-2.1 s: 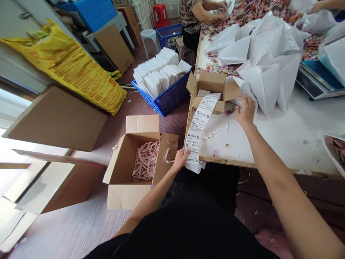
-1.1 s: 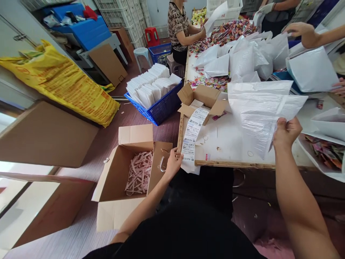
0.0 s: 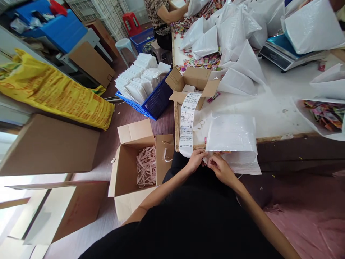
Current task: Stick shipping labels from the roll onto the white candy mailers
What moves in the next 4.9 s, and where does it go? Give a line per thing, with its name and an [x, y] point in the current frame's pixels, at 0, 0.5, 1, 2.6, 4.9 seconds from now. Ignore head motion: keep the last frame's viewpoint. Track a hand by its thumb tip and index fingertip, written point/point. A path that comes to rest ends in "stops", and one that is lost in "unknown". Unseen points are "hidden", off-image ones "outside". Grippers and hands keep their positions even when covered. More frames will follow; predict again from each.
white candy mailer: [232, 138] [232, 140] [230, 139] [223, 129] [221, 130]
thin adhesive liner strip: hidden hidden [316, 177] [143, 168] hidden
left hand: [210, 152]/[207, 157] [210, 153]/[207, 159] [202, 152]/[210, 144] [153, 162]/[148, 160] [184, 141]/[186, 145]
right hand: [210, 164]/[212, 167] [214, 164]/[215, 168] [261, 162]/[263, 146] [187, 147]/[190, 140] [225, 125]/[242, 121]

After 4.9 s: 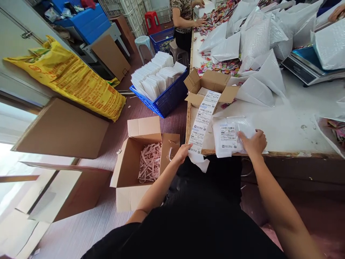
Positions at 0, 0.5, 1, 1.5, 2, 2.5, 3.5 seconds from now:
strip of shipping labels: [202, 123] [204, 120] [205, 122] [207, 118] stops
white candy mailer: [333, 135] [333, 135] outside [243, 150] [237, 149] [237, 149] [238, 140]
thin adhesive liner strip: hidden hidden hidden hidden [263, 189] [282, 165] [188, 169]
left hand: [195, 142]/[196, 146] [196, 141]/[197, 144] [194, 144]/[194, 142] [221, 147]/[225, 152] [216, 154]/[218, 156] [209, 153]/[211, 155] [193, 163]/[190, 164]

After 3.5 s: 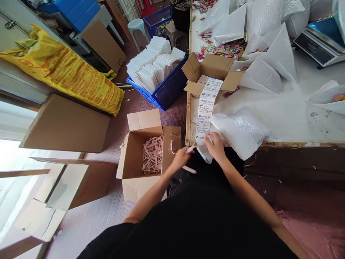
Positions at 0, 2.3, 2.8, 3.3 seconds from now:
strip of shipping labels: [206, 110] [198, 119] [201, 112] [200, 111]
white candy mailer: hidden [265, 47] [265, 47] [254, 65]
left hand: [193, 156]/[191, 157] [193, 131]/[193, 133] [193, 133]/[192, 127] [196, 135]/[196, 131]

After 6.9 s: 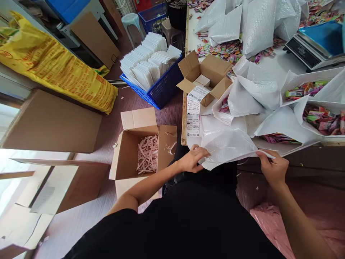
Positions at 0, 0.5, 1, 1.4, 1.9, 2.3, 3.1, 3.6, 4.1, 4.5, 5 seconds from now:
strip of shipping labels: [194, 115] [194, 115] [193, 117] [193, 130] [183, 125] [169, 125] [178, 129] [175, 130] [173, 125] [172, 122] [179, 115]
white candy mailer: [227, 142] [234, 148] [228, 133] [228, 133] [228, 131] [226, 128] [216, 141] [216, 141] [216, 141] [218, 138] hidden
white candy mailer: [283, 130] [283, 130] [283, 130] [283, 130] [283, 130] [283, 130] [283, 130] [283, 130] [283, 130] [283, 130] [276, 131]
left hand: [207, 163]/[209, 161] [221, 144]/[216, 147] [189, 144]/[193, 143] [195, 180]/[200, 167] [181, 133]/[183, 134] [162, 128]/[166, 131] [179, 138]/[192, 143] [182, 138]/[194, 137] unknown
right hand: [257, 152]/[255, 156] [249, 158]/[244, 158] [218, 151]/[209, 156] [193, 137]/[201, 128] [211, 133]/[213, 123] [224, 139]/[213, 131] [195, 148]/[188, 147] [191, 152]/[188, 148] [213, 124]/[216, 123] [197, 151]/[200, 132] unknown

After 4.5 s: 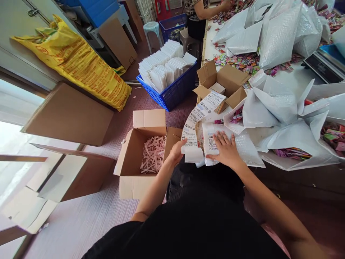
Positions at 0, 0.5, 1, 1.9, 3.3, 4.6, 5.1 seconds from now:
strip of shipping labels: [193, 124] [203, 118] [213, 121] [227, 120] stops
white candy mailer: [294, 147] [293, 145] [293, 144] [271, 146] [247, 147] [243, 145] [242, 141]
white candy mailer: [331, 135] [331, 135] [331, 135] [331, 135] hidden [312, 146] [312, 146]
thin adhesive liner strip: hidden hidden hidden hidden hidden [255, 189] [235, 190]
left hand: [189, 138]/[195, 140] [196, 138]/[197, 139] [203, 142]/[201, 139] [228, 140]/[229, 149] [214, 145]/[211, 149] [216, 140]/[212, 145] [215, 120]/[215, 120]

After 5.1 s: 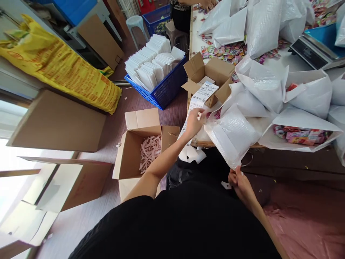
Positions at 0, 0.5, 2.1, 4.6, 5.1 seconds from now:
strip of shipping labels: [197, 104] [197, 104] [191, 124] [203, 115] [203, 115]
white candy mailer: [299, 131] [299, 131] [299, 131] [261, 144] [261, 146]
thin adhesive liner strip: [229, 183] [154, 138] hidden hidden hidden
left hand: [205, 116]/[205, 116] [156, 148]/[155, 146] [188, 133]/[193, 134] [239, 141]/[234, 147] [236, 146]/[247, 148]
right hand: [237, 166]/[231, 174] [184, 128]/[194, 123] [224, 136]/[223, 128] [250, 188]/[247, 191] [282, 179]/[290, 167]

